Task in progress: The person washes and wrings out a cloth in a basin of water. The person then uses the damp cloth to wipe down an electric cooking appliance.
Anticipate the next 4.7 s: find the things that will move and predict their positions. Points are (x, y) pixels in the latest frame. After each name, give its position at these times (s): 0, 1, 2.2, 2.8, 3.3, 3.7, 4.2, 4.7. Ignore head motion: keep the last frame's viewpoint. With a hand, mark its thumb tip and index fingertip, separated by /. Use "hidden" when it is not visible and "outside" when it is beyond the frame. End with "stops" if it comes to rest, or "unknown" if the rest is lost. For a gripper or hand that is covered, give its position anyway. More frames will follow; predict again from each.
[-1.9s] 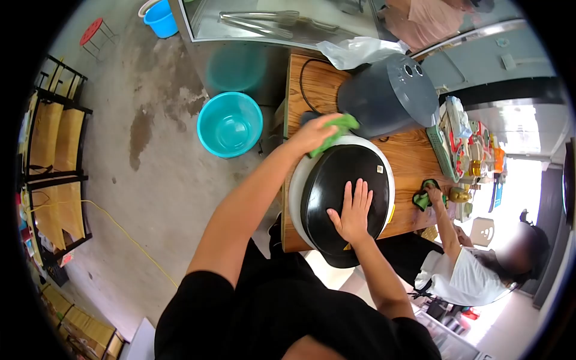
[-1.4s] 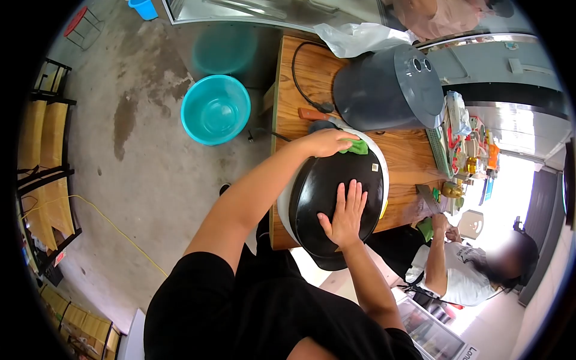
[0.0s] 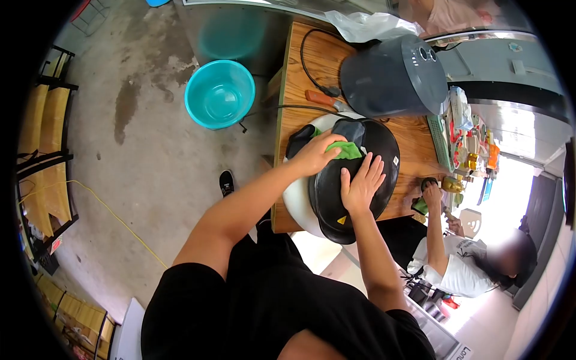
green cleaning cloth: (343, 144) (288, 148) (326, 94) (326, 110) (207, 106) (140, 133) (152, 149) (189, 175)
black griddle power cord: (277, 107) (277, 107) hidden (341, 113) (255, 104) (208, 119) (229, 52) (282, 136)
left hand: (340, 153)/(344, 144) (289, 146)/(296, 144) (350, 120)/(352, 115) (318, 105)/(322, 103) (202, 108)/(204, 102) (132, 140)/(135, 131) (146, 167)/(145, 153) (185, 190)/(186, 171)
right hand: (344, 170)/(371, 155) (345, 171)/(374, 157) (345, 172)/(374, 158) (343, 173)/(373, 157) (343, 174)/(371, 158) (340, 178)/(367, 160) (267, 161)/(283, 121) (387, 80)/(377, 82)

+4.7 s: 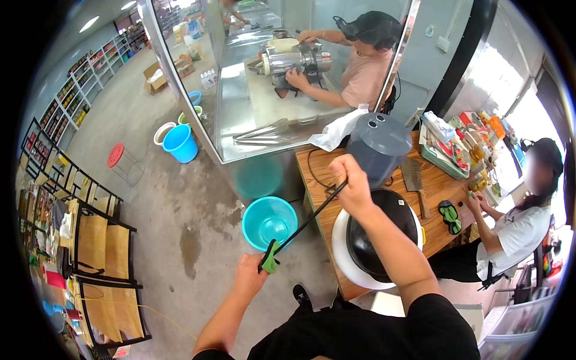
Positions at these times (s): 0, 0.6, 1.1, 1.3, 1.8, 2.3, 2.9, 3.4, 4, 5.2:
green cleaning cloth: (270, 258) (326, 256) (322, 248) (314, 265) (308, 264) (335, 276) (358, 275) (356, 275) (419, 249) (405, 293)
round black electric griddle: (383, 232) (383, 232) (383, 232) (383, 232) (383, 232) (383, 232) (386, 232) (398, 231) (398, 231) (408, 235)
black griddle power cord: (311, 218) (307, 208) (338, 209) (379, 118) (326, 263) (332, 276) (305, 248) stops
left hand: (269, 268)/(267, 256) (324, 266)/(322, 259) (320, 261)/(319, 250) (312, 268)/(312, 259) (303, 255)/(307, 250) (336, 270)/(338, 265) (365, 266)/(363, 265) (363, 264)/(362, 259) (394, 267)/(394, 262) (418, 247)/(420, 240)
right hand: (329, 171)/(329, 173) (329, 207)/(321, 217) (347, 196)/(340, 195) (404, 169)/(397, 170) (403, 275)/(399, 272) (420, 266)/(420, 265) (409, 243)/(410, 234) (411, 242)/(413, 230) (421, 246)/(418, 242) (415, 279)/(406, 285)

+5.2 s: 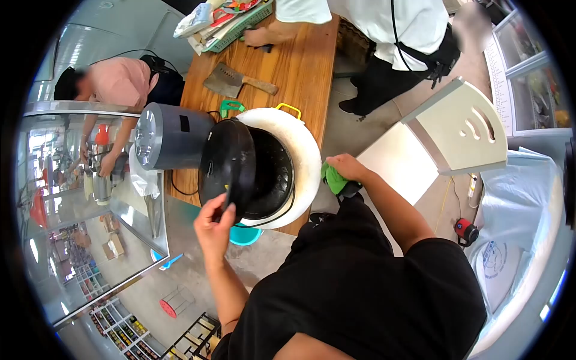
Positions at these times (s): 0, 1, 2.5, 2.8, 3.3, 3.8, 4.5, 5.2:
green cleaning cloth: (337, 180) (326, 185) (241, 261) (242, 259) (243, 255) (298, 204) (307, 198) (297, 145)
round black electric griddle: (245, 169) (244, 173) (185, 195) (184, 198) (185, 202) (225, 177) (231, 181) (231, 182)
left hand: (231, 206)/(225, 197) (292, 207)/(289, 191) (188, 250)/(179, 234) (188, 251)/(179, 233) (193, 249)/(182, 232) (258, 218)/(247, 202) (280, 207)/(275, 191) (284, 202)/(277, 186)
right hand: (328, 160)/(332, 169) (313, 169)/(308, 170) (224, 256)/(204, 216) (226, 257)/(206, 220) (231, 249)/(208, 215) (282, 190)/(267, 170) (281, 184)/(273, 179) (280, 128)/(277, 135)

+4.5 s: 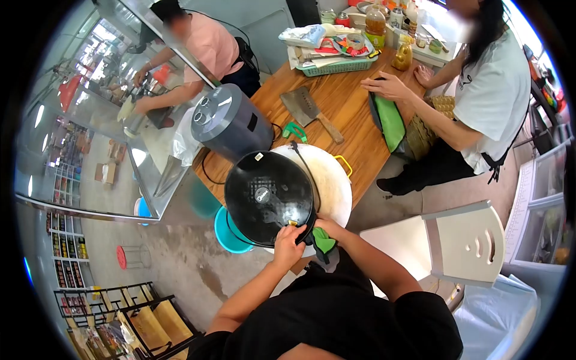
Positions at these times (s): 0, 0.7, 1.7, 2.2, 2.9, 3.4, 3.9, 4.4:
green cleaning cloth: (324, 246) (344, 201) (337, 207) (284, 171) (210, 183) (235, 238) (310, 259) (310, 256)
round black electric griddle: (269, 197) (267, 198) (282, 197) stops
left hand: (301, 242)/(304, 227) (307, 240)/(309, 224) (255, 221)/(254, 220) (255, 231)/(253, 232) (253, 268)/(252, 262) (248, 268)/(248, 262) (279, 243)/(275, 238) (265, 235)/(265, 233)
right hand: (311, 223)/(304, 215) (339, 180)/(332, 183) (326, 204)/(330, 187) (268, 164)/(281, 144) (217, 190)/(213, 176) (241, 240)/(235, 238) (309, 262)/(302, 241) (313, 257)/(302, 244)

